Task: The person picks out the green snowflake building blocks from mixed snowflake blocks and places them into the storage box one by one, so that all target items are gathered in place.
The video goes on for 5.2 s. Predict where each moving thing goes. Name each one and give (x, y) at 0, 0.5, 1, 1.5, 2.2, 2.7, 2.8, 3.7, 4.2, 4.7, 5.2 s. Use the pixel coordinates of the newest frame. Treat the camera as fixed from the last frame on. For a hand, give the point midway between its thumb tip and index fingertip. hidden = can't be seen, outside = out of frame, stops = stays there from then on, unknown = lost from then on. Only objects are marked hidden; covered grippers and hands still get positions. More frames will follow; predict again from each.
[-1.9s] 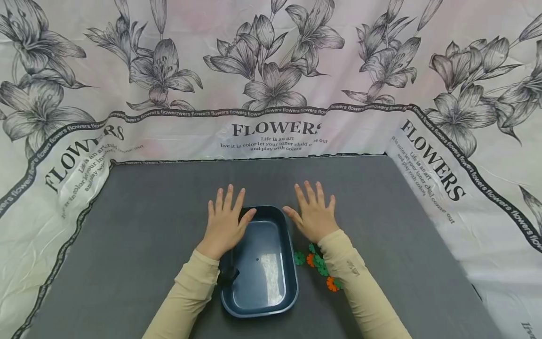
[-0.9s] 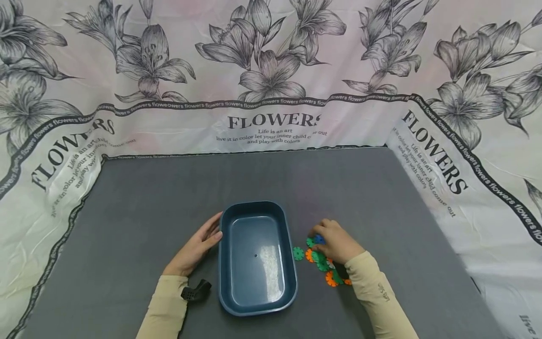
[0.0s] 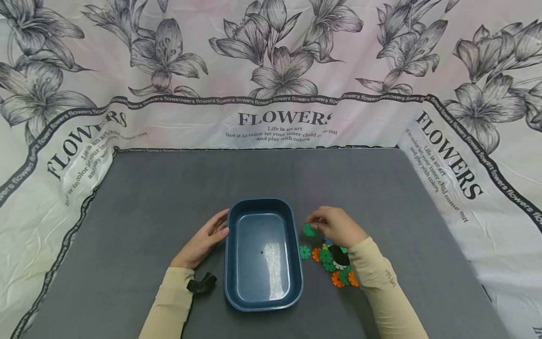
green snowflake block: (309, 230) (255, 260) (245, 286) (245, 291) stops
green snowflake block: hidden (354, 261) (354, 261) (354, 261) (354, 261) (354, 261) (354, 261) (353, 262) (323, 232) (271, 232) (249, 251)
right hand: (313, 226) (259, 253) (251, 278) (251, 282) (312, 224) (354, 252) (354, 254) (358, 257) (328, 227) (277, 226) (254, 244)

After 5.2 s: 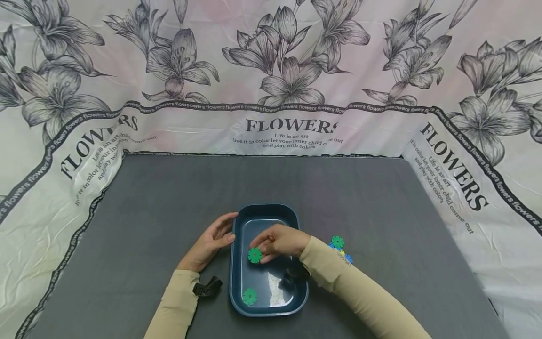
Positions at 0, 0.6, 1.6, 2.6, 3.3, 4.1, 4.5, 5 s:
green snowflake block: (255, 255) (250, 272) (249, 279) stops
green snowflake block: (337, 242) (337, 242) (337, 242) (337, 242) (339, 242) (329, 224) (297, 217) (259, 242)
right hand: (260, 249) (254, 267) (255, 270) (343, 233) (340, 242) (334, 222) (303, 214) (265, 236)

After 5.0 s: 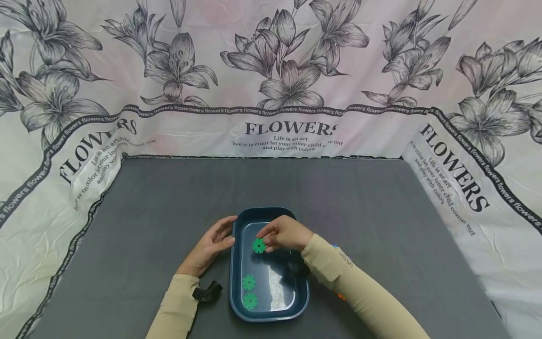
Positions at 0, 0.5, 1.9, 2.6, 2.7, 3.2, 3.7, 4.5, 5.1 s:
green snowflake block: (259, 246) (247, 262) stops
green snowflake block: (351, 289) (351, 289) (351, 289) (351, 286) (351, 284) (349, 271) (324, 239) (257, 237) (247, 250)
right hand: (266, 239) (254, 256) (352, 252) (356, 282) (356, 281) (354, 268) (331, 235) (263, 230) (254, 244)

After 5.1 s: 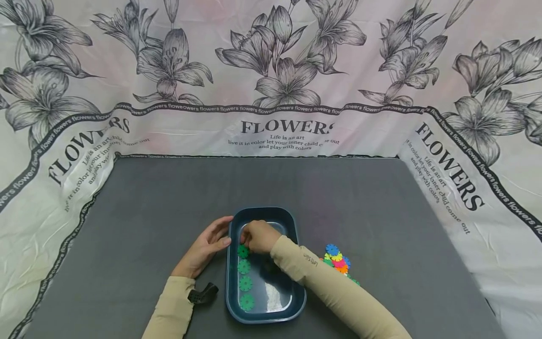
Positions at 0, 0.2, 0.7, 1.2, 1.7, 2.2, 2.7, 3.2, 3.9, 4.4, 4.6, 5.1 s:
green snowflake block: (327, 265) (327, 265) (327, 265) (327, 265) (326, 264) (327, 263) (315, 228) (275, 219) (247, 233) stops
right hand: (250, 244) (249, 244) (261, 237) (329, 235) (327, 264) (332, 257) (320, 221) (281, 212) (254, 228) (252, 231) (251, 229) (253, 223)

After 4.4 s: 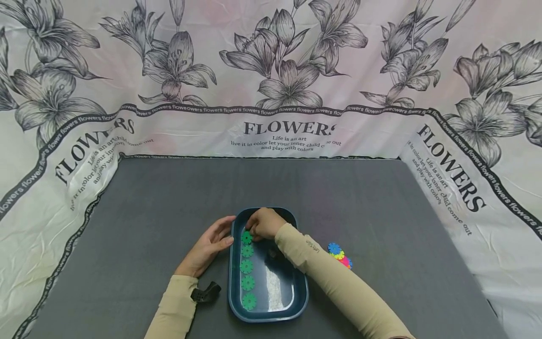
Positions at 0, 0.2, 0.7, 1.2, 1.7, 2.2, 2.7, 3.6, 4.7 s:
green snowflake block: (309, 262) (309, 262) (309, 262) (309, 262) (309, 262) (310, 262) (306, 241) (260, 283) (265, 300)
right hand: (254, 230) (254, 229) (256, 223) (322, 226) (312, 260) (315, 261) (310, 237) (268, 276) (271, 288)

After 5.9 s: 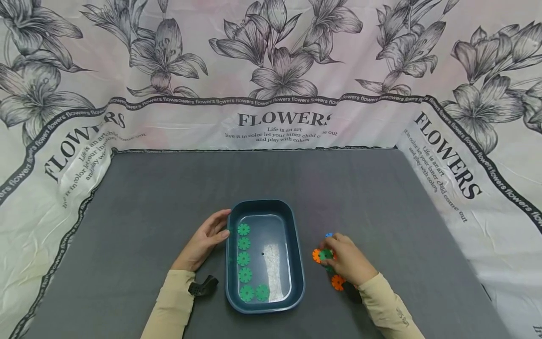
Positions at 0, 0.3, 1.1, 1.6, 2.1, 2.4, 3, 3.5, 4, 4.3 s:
green snowflake block: (326, 255) (327, 253) (271, 240) (259, 267) (259, 273) stops
left hand: (235, 220) (235, 221) (235, 219) (235, 219) (234, 219) (235, 219) (238, 224) (244, 229) (239, 233) (238, 233)
right hand: (324, 257) (326, 252) (274, 233) (264, 259) (264, 264) (265, 265) (311, 234) (341, 261) (335, 266) (336, 265)

